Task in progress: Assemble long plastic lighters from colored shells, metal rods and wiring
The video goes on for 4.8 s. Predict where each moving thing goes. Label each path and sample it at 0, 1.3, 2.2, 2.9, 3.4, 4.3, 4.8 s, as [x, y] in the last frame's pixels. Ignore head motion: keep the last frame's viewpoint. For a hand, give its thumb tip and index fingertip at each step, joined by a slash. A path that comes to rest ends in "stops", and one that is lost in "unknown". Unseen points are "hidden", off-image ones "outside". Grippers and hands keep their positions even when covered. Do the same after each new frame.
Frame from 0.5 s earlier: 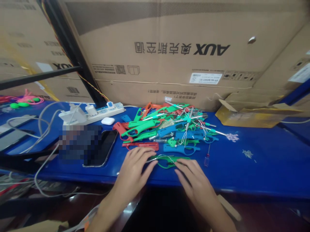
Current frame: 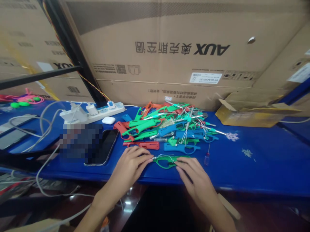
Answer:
left hand: [152, 159]/[154, 159] [153, 160]/[155, 161] [159, 161]/[161, 156] [161, 162]/[164, 160] stops
right hand: [179, 169]/[174, 166] [171, 160]/[168, 160] [171, 160]/[169, 161] [172, 160]/[171, 163] [172, 160]/[172, 163] [172, 158]/[170, 160] [170, 162]/[168, 163]

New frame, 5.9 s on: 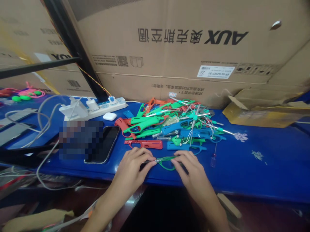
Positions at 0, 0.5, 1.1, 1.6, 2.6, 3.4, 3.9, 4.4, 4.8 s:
left hand: [156, 161]/[156, 163] [156, 158]/[156, 159] [156, 161]/[159, 155] [157, 159]/[156, 150] [149, 152]/[148, 144] [138, 153]/[142, 147] [142, 145]/[146, 140] [166, 107]/[164, 104] [164, 104]/[162, 102]
right hand: [174, 160]/[173, 165] [173, 161]/[173, 163] [180, 159]/[177, 156] [222, 158]/[220, 156] [210, 152]/[207, 157] [214, 154]/[210, 164] [212, 154]/[209, 166] [212, 153]/[209, 166] [214, 152]/[209, 165]

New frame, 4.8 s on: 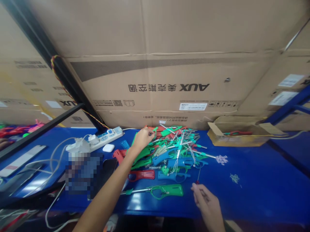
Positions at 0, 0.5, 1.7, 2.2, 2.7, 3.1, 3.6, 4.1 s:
small green trigger piece: hidden [146, 135] [165, 149] [181, 221] outside outside [157, 193] [159, 195]
left hand: [155, 134]/[154, 131] [146, 131]/[145, 134] [161, 145]/[161, 142] outside/[175, 228] outside outside [154, 195]/[154, 194] [156, 193]/[156, 194]
right hand: [194, 185]/[193, 195] [193, 186]/[191, 193] [166, 154]/[168, 152] [182, 227]/[182, 214] outside outside [174, 193]/[173, 187] [168, 199]/[167, 195]

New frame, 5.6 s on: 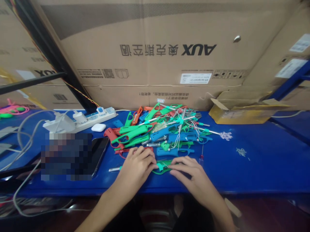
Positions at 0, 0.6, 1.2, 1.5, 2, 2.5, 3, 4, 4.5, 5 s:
left hand: [158, 164]/[155, 165] [157, 159]/[154, 162] [159, 162]/[156, 164] [157, 161]/[157, 164] [155, 163]/[158, 165] [157, 161]/[156, 164] [158, 159]/[156, 161] [158, 167]/[159, 162] [157, 172]/[161, 166] [156, 172]/[158, 167]
right hand: [170, 171]/[165, 170] [170, 172]/[164, 171] [171, 171]/[165, 170] [171, 171]/[166, 171] [171, 168]/[168, 173] [172, 169]/[169, 173] [173, 168]/[167, 168] [173, 167]/[168, 169] [173, 169]/[168, 168] [164, 177]/[159, 167]

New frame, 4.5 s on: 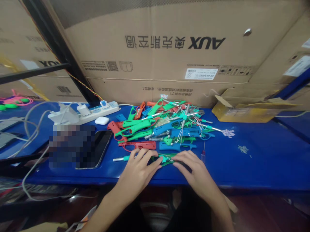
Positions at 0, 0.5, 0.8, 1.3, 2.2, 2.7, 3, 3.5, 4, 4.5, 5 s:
green lighter shell with metal rod: [166, 158] [162, 157] [158, 157] [157, 159] [159, 159] [159, 162] [160, 162] [161, 162] [161, 162] [159, 162] [158, 162]
left hand: [159, 164]/[163, 159] [158, 164]/[161, 160] [144, 156]/[148, 151] [147, 157]/[151, 156] [156, 160]/[158, 156] [155, 161]/[157, 162] [158, 167]/[157, 162] [158, 167]/[157, 161] [158, 168]/[158, 158] [159, 167]/[158, 159] [144, 163]/[149, 162]
right hand: [175, 162]/[170, 162] [166, 170]/[162, 160] [167, 171]/[161, 160] [167, 173]/[161, 160] [166, 175]/[160, 158] [166, 173]/[159, 161] [167, 171]/[162, 163] [169, 157]/[165, 158] [164, 150]/[161, 153] [165, 167]/[164, 164] [164, 167]/[164, 165]

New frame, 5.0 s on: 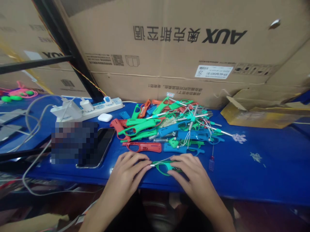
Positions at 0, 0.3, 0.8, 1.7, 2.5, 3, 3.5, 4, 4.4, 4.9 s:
small clear lighter fuel tank: hidden hidden [167, 122] [167, 122] hidden hidden hidden [160, 121] [167, 109] [158, 106]
left hand: [148, 166]/[153, 165] [151, 164]/[153, 167] [152, 163]/[154, 163] [148, 164]/[162, 163] [153, 165]/[159, 154] [150, 130]/[151, 127] [170, 121]/[167, 123] [162, 121]/[164, 119] [167, 108]/[164, 115] [160, 109]/[158, 107]
right hand: [170, 171]/[169, 169] [170, 171]/[170, 170] [170, 170]/[171, 169] [169, 171]/[171, 169] [219, 173]/[214, 171] [269, 148]/[263, 148] [250, 148]/[252, 144] [240, 138]/[238, 141] [242, 139]/[241, 142] [247, 134]/[247, 141]

